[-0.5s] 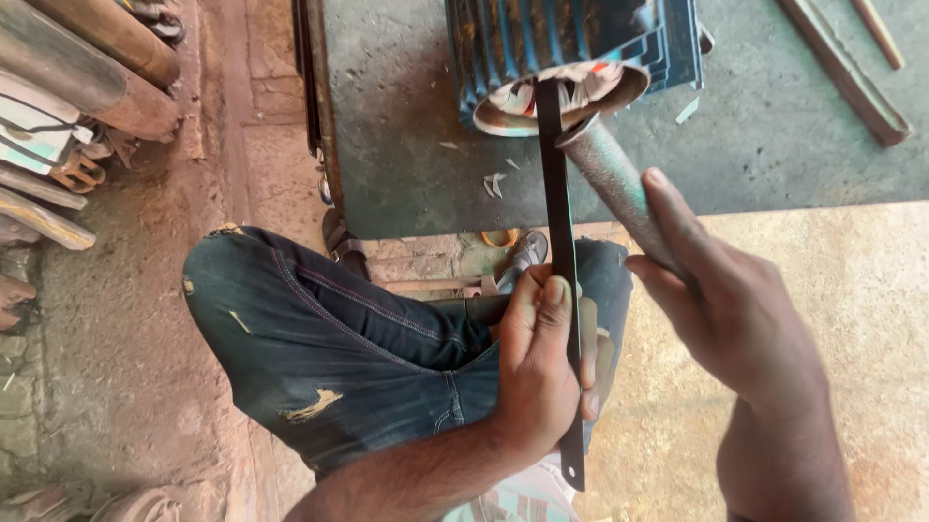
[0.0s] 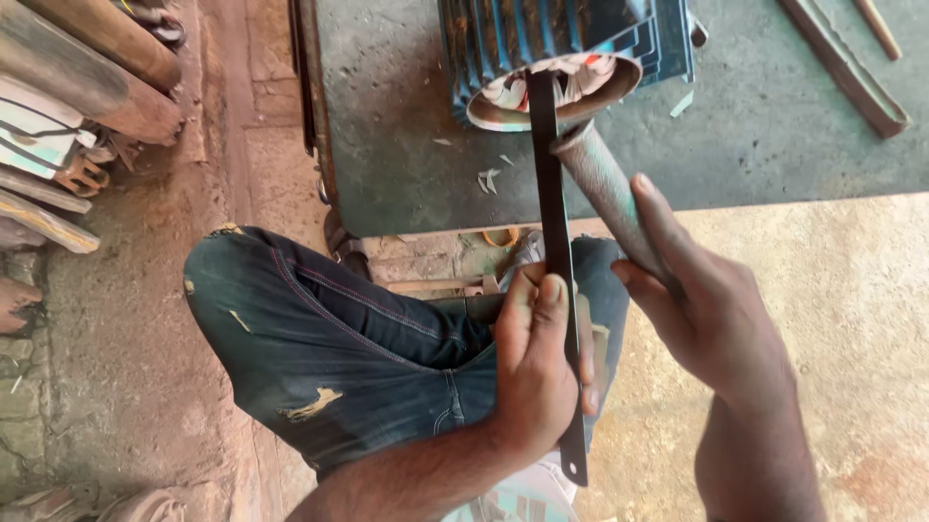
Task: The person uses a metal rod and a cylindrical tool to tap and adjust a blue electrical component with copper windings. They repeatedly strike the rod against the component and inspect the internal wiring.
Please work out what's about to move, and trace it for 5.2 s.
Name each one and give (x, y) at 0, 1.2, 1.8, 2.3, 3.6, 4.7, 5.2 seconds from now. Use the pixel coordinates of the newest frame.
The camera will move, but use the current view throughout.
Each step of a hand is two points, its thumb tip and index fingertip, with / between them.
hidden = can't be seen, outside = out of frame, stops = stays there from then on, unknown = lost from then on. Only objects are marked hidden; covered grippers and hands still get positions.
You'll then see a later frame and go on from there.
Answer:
flared metal pipe: (615, 203) (712, 170) (681, 194) (771, 172) (700, 193) (631, 175) (736, 164)
left hand: (551, 275)/(580, 297) (553, 271)/(580, 286) (559, 278)/(588, 297) (558, 296)/(585, 316) (557, 278)/(588, 297) (550, 267)/(569, 301) (554, 292)/(576, 319)
right hand: (621, 271)/(649, 185) (656, 245)/(675, 162) (672, 259)/(723, 175) (710, 250)/(793, 168) (681, 254)/(739, 175) (653, 252)/(676, 165) (672, 247)/(686, 164)

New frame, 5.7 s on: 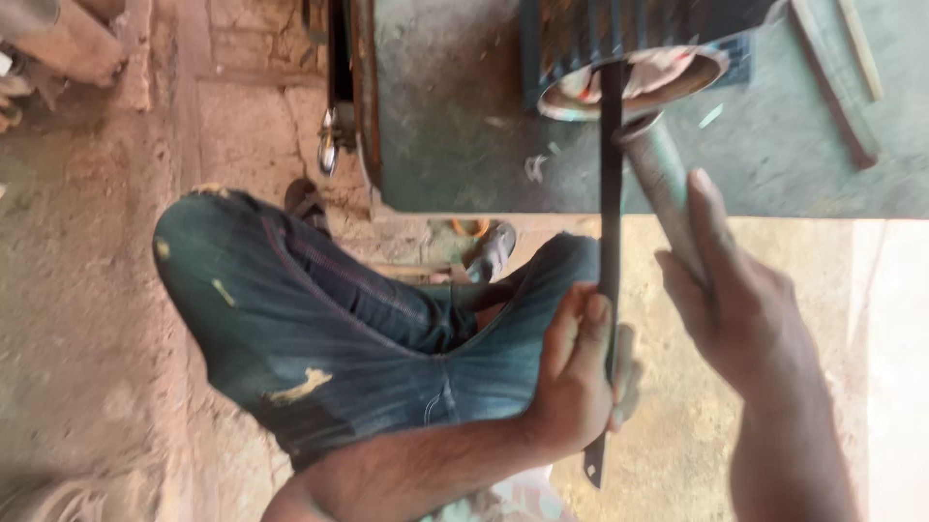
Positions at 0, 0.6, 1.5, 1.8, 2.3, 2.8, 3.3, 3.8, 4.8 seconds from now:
flared metal pipe: (671, 200) (690, 216) (726, 216) (848, 191) (672, 178) (768, 202) (773, 201) (688, 178) (716, 197)
left hand: (601, 303)/(620, 330) (600, 313)/(633, 328) (595, 287)/(616, 316) (597, 261)/(610, 300) (598, 256)/(614, 293) (606, 285)/(632, 300) (603, 270)/(619, 306) (596, 262)/(616, 306) (605, 289)/(628, 310)
right hand: (680, 268)/(707, 190) (682, 279)/(730, 203) (704, 269)/(768, 197) (767, 259)/(868, 184) (697, 245)/(732, 163) (734, 267)/(813, 192) (743, 276)/(821, 206) (697, 254)/(717, 170) (705, 262)/(753, 182)

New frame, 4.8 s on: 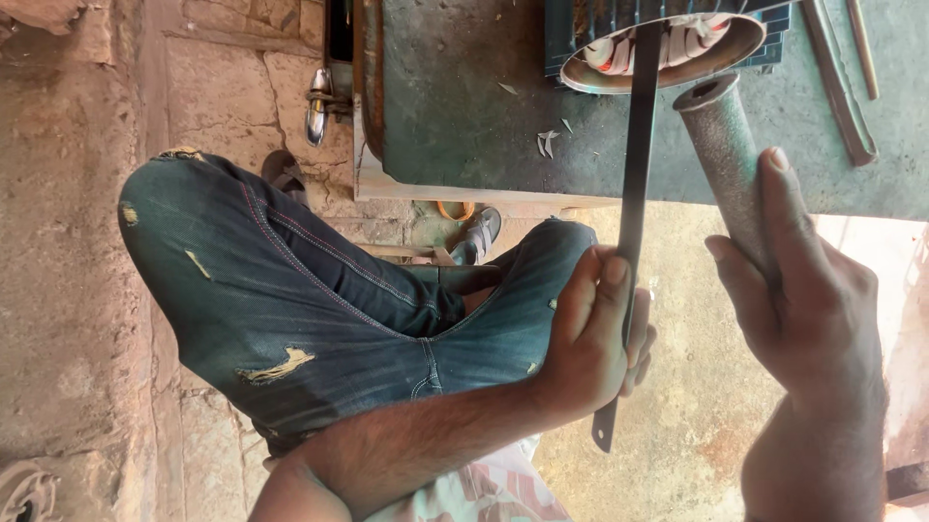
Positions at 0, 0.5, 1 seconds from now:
flared metal pipe: (736, 177) (715, 167) (707, 172)
left hand: (619, 266)/(640, 288) (633, 252)/(662, 278) (630, 260)/(652, 282)
right hand: (718, 243)/(777, 162) (718, 235)/(776, 152) (697, 239)/(747, 153)

